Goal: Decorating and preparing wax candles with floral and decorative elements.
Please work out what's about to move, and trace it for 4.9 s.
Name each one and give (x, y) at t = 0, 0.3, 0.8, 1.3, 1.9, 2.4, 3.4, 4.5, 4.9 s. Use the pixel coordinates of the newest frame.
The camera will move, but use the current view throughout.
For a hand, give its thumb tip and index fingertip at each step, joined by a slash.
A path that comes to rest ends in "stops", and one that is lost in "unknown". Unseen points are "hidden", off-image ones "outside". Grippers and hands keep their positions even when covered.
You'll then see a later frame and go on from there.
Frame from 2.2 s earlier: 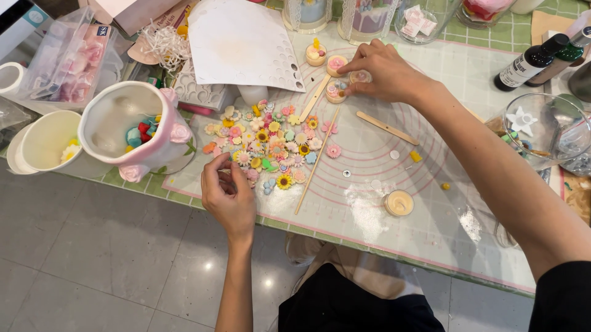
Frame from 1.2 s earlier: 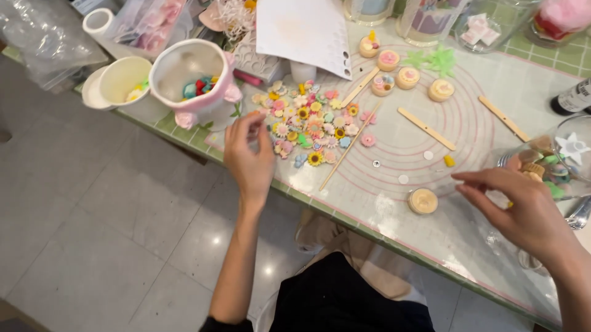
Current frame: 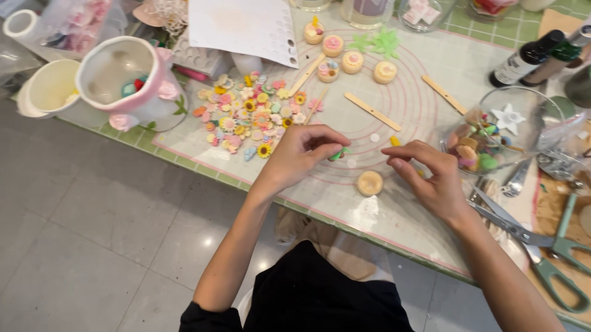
small green wax leaf: (338, 154) (368, 161) (377, 169) (377, 173) (271, 138) stops
orange wax daisy: hidden hidden hidden hidden hidden (259, 118) (368, 170) (386, 149) (388, 147)
left hand: (340, 147)/(345, 142) (362, 162)/(372, 153) (371, 167)/(378, 156) (370, 167)/(381, 158) (269, 124)/(267, 110) (260, 124)/(254, 112) (362, 167)/(361, 172) (256, 108)/(259, 96) (291, 116)/(284, 102)
right hand: (394, 162)/(388, 150) (408, 149)/(390, 146) (412, 147)/(385, 151) (406, 147)/(386, 156) (408, 147)/(387, 154) (408, 147)/(387, 154) (404, 146)/(384, 154) (398, 152)/(392, 150) (401, 149)/(395, 148)

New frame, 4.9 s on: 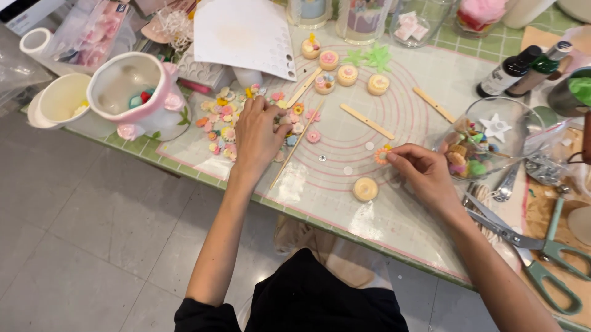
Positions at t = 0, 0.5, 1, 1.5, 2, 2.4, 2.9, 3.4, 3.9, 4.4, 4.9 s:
orange wax daisy: (381, 156) (385, 151) (373, 144) (326, 157) (322, 166) (321, 161) (319, 157) (319, 159) (320, 161) (347, 188) (336, 169)
thin wooden skewer: (297, 143) (297, 143) (297, 143) (297, 143) (297, 143) (297, 143) (297, 143) (294, 140) (329, 72) (475, 167) (397, 214)
left hand: (289, 127)/(282, 114) (325, 135)/(322, 128) (366, 152)/(367, 148) (320, 162)/(324, 160) (317, 171)/(320, 166) (315, 166)/(318, 160) (311, 164)/(315, 160) (311, 164)/(314, 161) (313, 166)/(317, 162) (341, 188)/(338, 185) (327, 168)/(332, 167)
right hand: (393, 158)/(388, 157) (395, 153)/(389, 152) (401, 150)/(392, 146) (449, 183)/(448, 171) (527, 241)/(526, 230) (414, 212)/(412, 202) (303, 120)/(306, 117) (303, 118)/(315, 118) (336, 60)/(351, 48) (473, 157)/(483, 132) (399, 204)/(387, 184)

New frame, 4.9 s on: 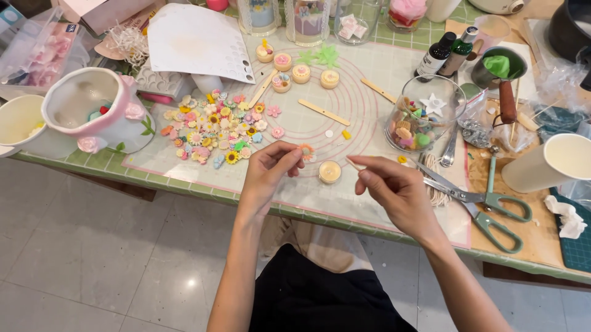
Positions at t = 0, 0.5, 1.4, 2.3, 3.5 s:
orange wax daisy: (307, 153) (333, 140) (344, 134) (390, 116) (415, 125)
thin wooden skewer: (362, 173) (351, 163) (365, 149) (396, 132) (420, 149)
left hand: (298, 153)/(303, 152) (324, 145)/(328, 136) (341, 138)/(340, 125) (379, 126)/(386, 111) (399, 136)/(417, 117)
right hand: (365, 173)/(353, 158) (354, 168)/(343, 144) (361, 157)/(348, 144) (382, 143)/(373, 133) (409, 136)/(426, 116)

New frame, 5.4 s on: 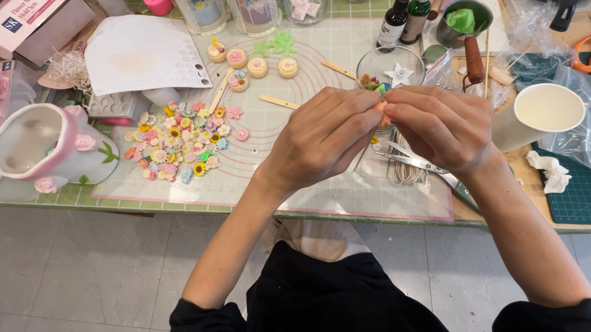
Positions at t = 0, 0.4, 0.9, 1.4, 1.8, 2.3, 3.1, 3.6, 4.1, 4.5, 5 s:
orange wax daisy: (383, 113) (384, 113) (384, 114) (384, 115) (385, 115) (384, 120) (383, 122) (358, 117) (316, 130) (297, 131) (260, 127)
thin wooden skewer: (366, 148) (366, 147) (366, 147) (366, 148) (366, 148) (371, 147) (372, 147) (363, 174) (343, 188) (335, 199) (337, 136)
left hand: (376, 126)/(379, 109) (376, 126)/(378, 110) (375, 128)/(380, 112) (375, 128)/(380, 113) (376, 129)/(380, 112) (378, 132)/(382, 117) (380, 136)/(379, 123) (349, 128)/(347, 117) (313, 136)/(308, 129) (295, 137)/(289, 130) (251, 133)/(258, 131)
right hand: (388, 107)/(395, 102) (385, 107)/(393, 101) (387, 109)/(394, 105) (387, 111)/(392, 105) (388, 110)/(393, 105) (389, 117)/(394, 110) (388, 125)/(394, 112) (357, 143)/(349, 133) (327, 155)/(320, 140) (312, 163)/(302, 138) (338, 143)/(340, 131)

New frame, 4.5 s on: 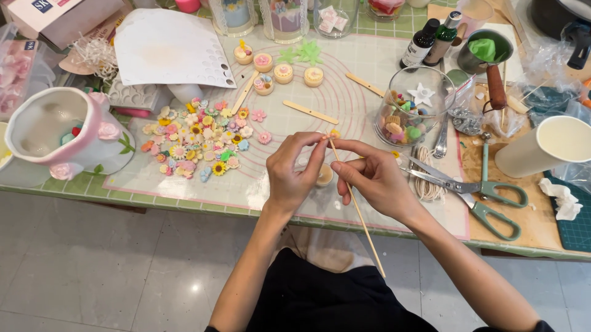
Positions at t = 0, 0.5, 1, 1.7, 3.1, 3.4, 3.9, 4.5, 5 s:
orange wax daisy: (326, 137) (287, 130) (300, 171) (316, 176) (320, 176) (319, 175) (320, 177) stops
thin wooden skewer: (356, 206) (358, 146) (383, 180) stops
left hand: (323, 142)/(319, 136) (278, 135)/(283, 133) (287, 172)/(293, 174) (305, 176)/(310, 179) (313, 171)/(313, 178) (314, 171)/(313, 178) (314, 172)/(313, 178) (315, 178)/(317, 174) (315, 180)/(319, 176)
right hand: (337, 170)/(327, 145) (358, 153)/(360, 142) (343, 173)/(340, 159) (326, 182)/(322, 173) (331, 178)/(325, 162) (325, 183)/(322, 165) (323, 188)/(322, 167) (325, 188)/(323, 168) (329, 182)/(324, 168)

